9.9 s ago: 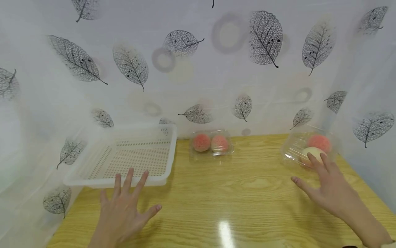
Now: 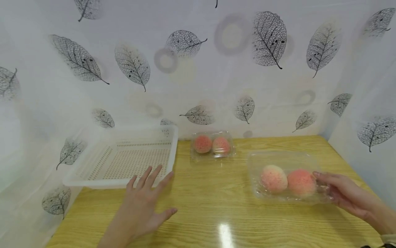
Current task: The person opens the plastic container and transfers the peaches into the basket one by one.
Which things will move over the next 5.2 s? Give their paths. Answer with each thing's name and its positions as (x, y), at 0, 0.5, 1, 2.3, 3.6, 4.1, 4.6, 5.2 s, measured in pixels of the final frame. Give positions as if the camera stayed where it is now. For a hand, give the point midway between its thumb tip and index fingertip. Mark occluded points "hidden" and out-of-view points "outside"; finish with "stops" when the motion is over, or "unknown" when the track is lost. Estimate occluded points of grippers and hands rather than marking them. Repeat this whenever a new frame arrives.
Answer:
clear plastic clamshell container with two peaches: hidden hidden (268, 187) (244, 196) (232, 196) (230, 195) stops
left hand: (174, 192) (161, 188) (153, 186) (141, 186) (140, 184) (134, 184) (130, 185) (160, 199)

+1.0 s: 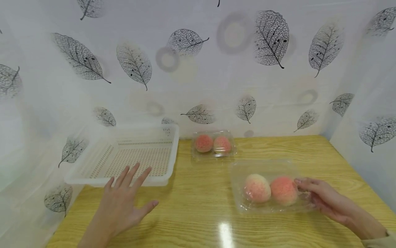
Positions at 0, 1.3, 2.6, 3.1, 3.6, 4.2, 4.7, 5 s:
clear plastic clamshell container with two peaches: (269, 187) (245, 196) (233, 195) (230, 194) (228, 194) stops
left hand: (154, 185) (143, 184) (141, 183) (136, 183) (131, 184) (161, 197) (190, 212) (193, 212)
right hand: (296, 184) (270, 193) (259, 193) (258, 193) (257, 192) (260, 190) (262, 199) (263, 201)

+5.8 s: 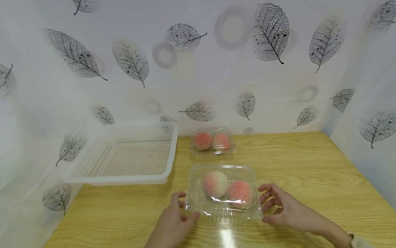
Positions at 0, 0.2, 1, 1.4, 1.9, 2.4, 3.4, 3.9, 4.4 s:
clear plastic clamshell container with two peaches: (223, 192) (223, 191) (221, 190) (221, 190) (222, 185) (222, 184) (222, 184) stops
left hand: (193, 204) (191, 204) (233, 223) (236, 219) (241, 212) (246, 212) (253, 210) stops
right hand: (261, 204) (260, 208) (256, 222) (256, 221) (260, 209) (262, 206) stops

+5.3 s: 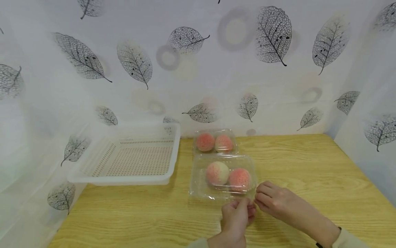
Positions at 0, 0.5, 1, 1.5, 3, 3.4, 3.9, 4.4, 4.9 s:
left hand: (253, 203) (254, 203) (252, 201) (251, 201) (228, 197) (197, 190) stops
right hand: (257, 202) (259, 198) (259, 199) (259, 199) (259, 194) (259, 196) (253, 193) (236, 192) (228, 192)

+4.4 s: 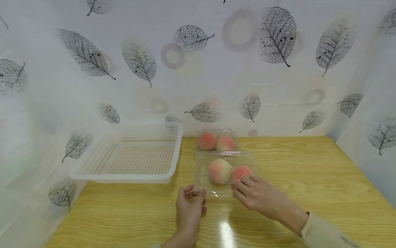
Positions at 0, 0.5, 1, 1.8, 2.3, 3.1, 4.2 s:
right hand: (238, 191) (231, 191) (228, 187) stops

